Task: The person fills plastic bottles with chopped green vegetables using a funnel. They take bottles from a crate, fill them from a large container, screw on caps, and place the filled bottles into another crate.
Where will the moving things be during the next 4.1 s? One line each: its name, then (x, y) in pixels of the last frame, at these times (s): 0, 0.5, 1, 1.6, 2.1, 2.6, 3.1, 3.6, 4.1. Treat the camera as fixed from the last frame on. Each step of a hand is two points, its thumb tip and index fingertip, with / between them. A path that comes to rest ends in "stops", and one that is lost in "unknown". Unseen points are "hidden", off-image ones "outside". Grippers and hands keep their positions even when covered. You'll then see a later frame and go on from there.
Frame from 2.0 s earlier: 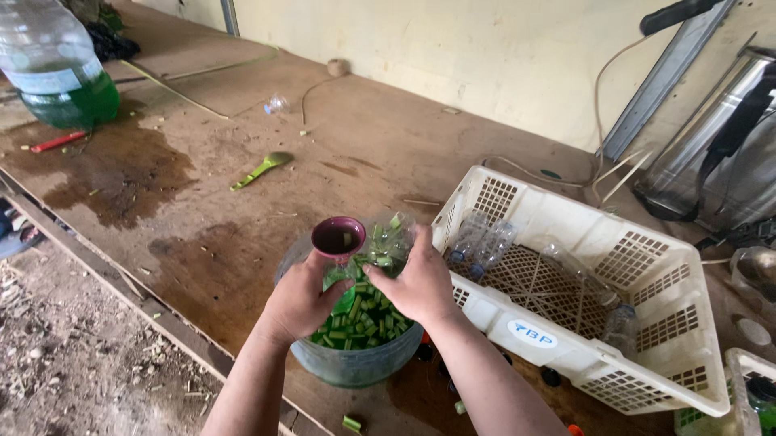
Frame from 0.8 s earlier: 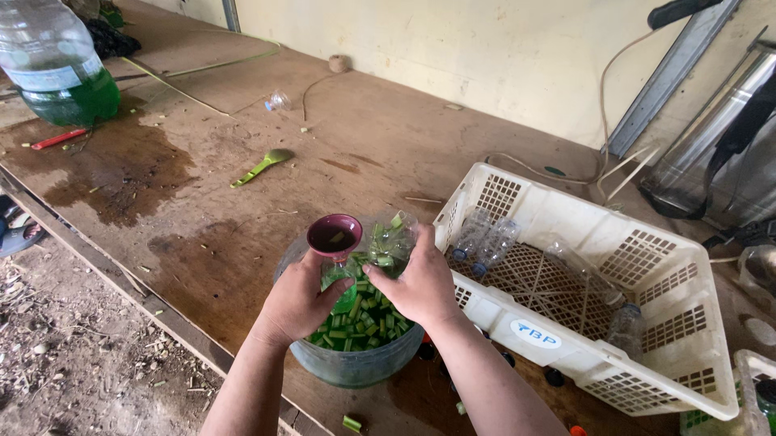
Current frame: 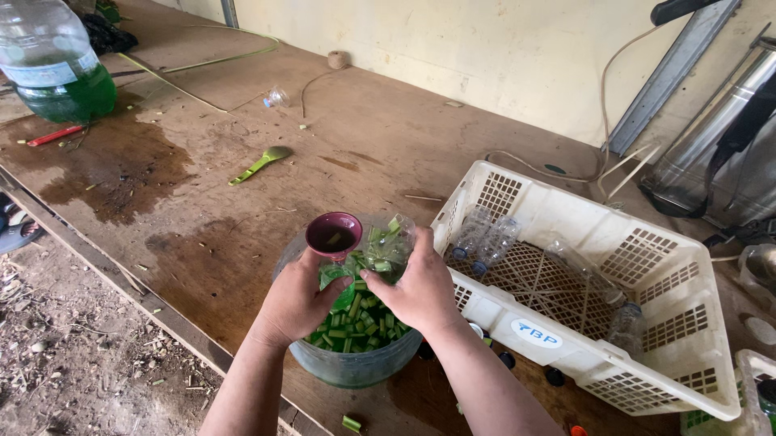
clear plastic scoop cup: (389, 245) (403, 238) (391, 212) (385, 210) (381, 211) (380, 210) (392, 230) (392, 235) (391, 236)
right hand: (366, 274)/(410, 229) (376, 263)/(416, 220) (385, 238)/(396, 187) (390, 233)/(383, 182) (390, 234)/(378, 184) (390, 234)/(378, 186) (367, 257)/(402, 210) (369, 260)/(406, 217) (368, 262)/(408, 217)

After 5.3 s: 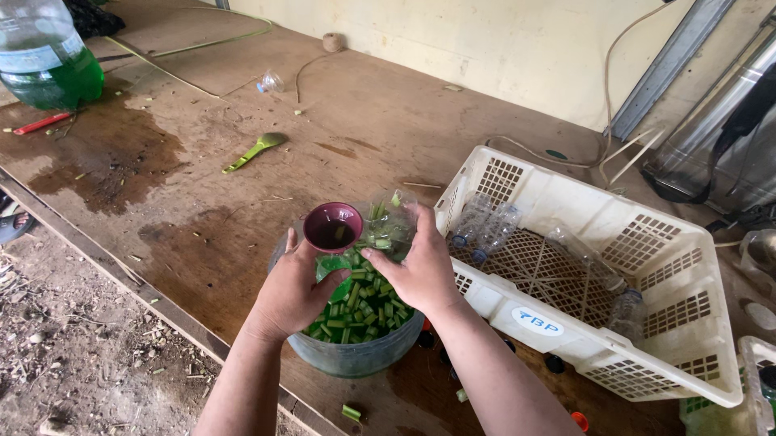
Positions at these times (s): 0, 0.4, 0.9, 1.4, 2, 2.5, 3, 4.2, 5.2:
clear plastic scoop cup: (389, 225) (405, 215) (391, 199) (382, 200) (379, 198) (380, 193) (381, 193) (385, 227) (384, 227)
right hand: (366, 252)/(406, 206) (381, 244)/(421, 191) (385, 228)/(392, 171) (390, 222)/(373, 178) (386, 212)/(365, 180) (390, 202)/(360, 175) (387, 201)/(359, 176) (365, 256)/(406, 208) (366, 256)/(406, 209)

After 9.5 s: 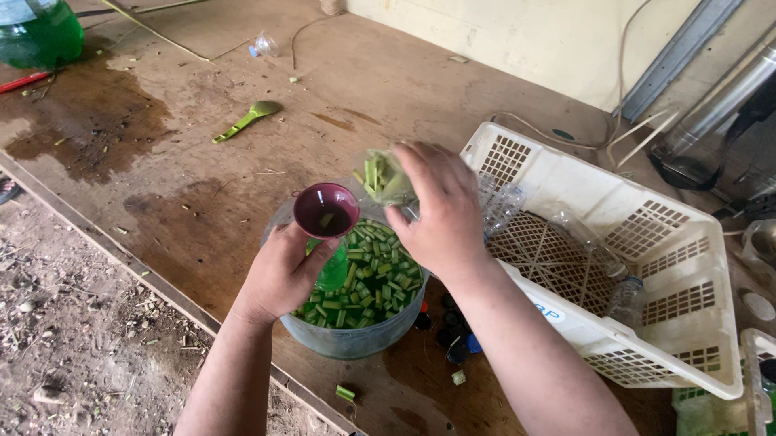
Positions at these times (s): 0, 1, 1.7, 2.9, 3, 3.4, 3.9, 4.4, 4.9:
small plastic bottle: (330, 264) (328, 266) (324, 258) (319, 250) (320, 250) (316, 251) (335, 264) stops
purple funnel: (326, 211) (328, 213) (314, 205) (311, 199) (310, 198) (303, 197) (336, 217) stops
clear plastic scoop cup: (388, 179) (376, 166) (391, 197) (364, 268) (360, 267) (376, 244) (386, 202) (383, 190) (379, 184)
left hand: (338, 241)/(341, 215) (336, 242)/(341, 216) (327, 233)/(329, 210) (323, 223)/(321, 202) (323, 223)/(322, 205) (319, 223)/(315, 203) (345, 246)/(347, 220) stops
right hand: (381, 203)/(396, 146) (378, 180)/(348, 156) (376, 226)/(396, 161) (375, 279)/(361, 274) (386, 289)/(349, 264) (393, 276)/(359, 219) (392, 232)/(375, 164) (393, 223)/(367, 155) (390, 219)/(360, 150)

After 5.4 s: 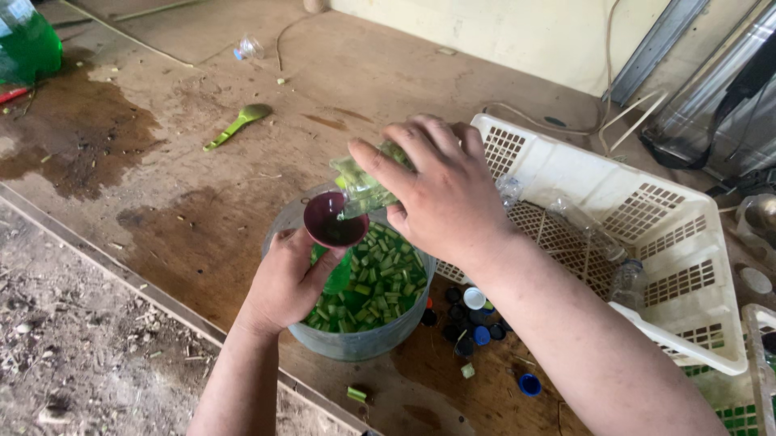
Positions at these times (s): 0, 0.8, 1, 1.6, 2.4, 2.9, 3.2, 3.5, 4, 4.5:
purple funnel: (336, 219) (336, 220) (336, 220) (323, 216) (310, 207) (313, 207) (322, 209) (323, 210) (330, 189) (333, 178)
clear plastic scoop cup: (372, 179) (372, 176) (373, 182) (385, 222) (366, 248) (366, 295) stops
left hand: (346, 246)/(344, 222) (346, 246)/(347, 221) (345, 247)/(345, 222) (337, 243)/(339, 222) (331, 234)/(331, 211) (332, 235)/(331, 214) (334, 237)/(334, 219) (325, 246)/(332, 217) (334, 244)/(326, 219) (334, 243)/(330, 221)
right hand: (388, 212)/(351, 146) (386, 208)/(353, 145) (384, 212)/(366, 143) (371, 253)/(400, 194) (377, 284)/(386, 230) (382, 300)/(380, 271) (351, 261)/(375, 185) (319, 250)/(333, 160) (317, 228)/(338, 148) (322, 221)/(349, 144)

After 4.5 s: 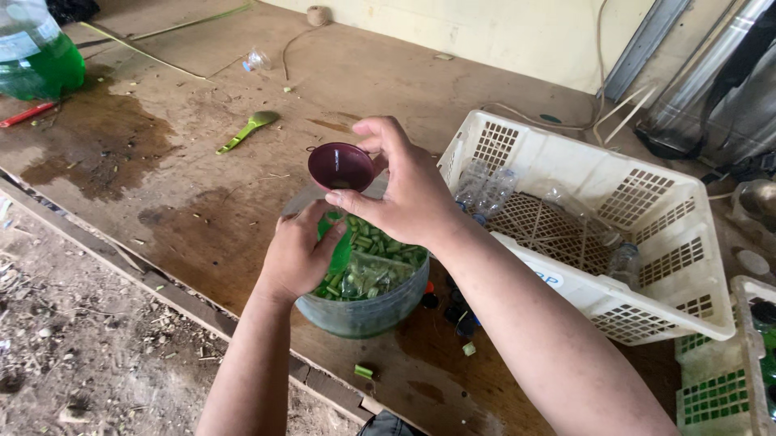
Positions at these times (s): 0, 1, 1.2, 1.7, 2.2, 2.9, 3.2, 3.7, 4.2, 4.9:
small plastic bottle: (336, 243) (344, 249) (343, 250) (336, 241) (336, 231) (435, 205) (519, 277) (533, 355) (558, 370) (557, 376)
purple funnel: (341, 167) (351, 191) (352, 194) (373, 196) (374, 241) stops
left hand: (343, 224)/(338, 205) (353, 231)/(348, 210) (351, 231)/(349, 208) (340, 218)/(336, 200) (333, 211)/(333, 197) (425, 192)/(421, 183) (509, 274)/(513, 254) (537, 363)/(547, 344) (571, 385)/(576, 360) (576, 397)/(578, 356)
right hand: (333, 198)/(356, 130) (341, 224)/(370, 163) (344, 227)/(372, 166) (366, 213)/(391, 184) (390, 214)/(408, 187) (571, 303)/(593, 291) (585, 350)/(601, 338) (588, 366)/(594, 356) (597, 388)/(612, 363) (583, 385)/(592, 370)

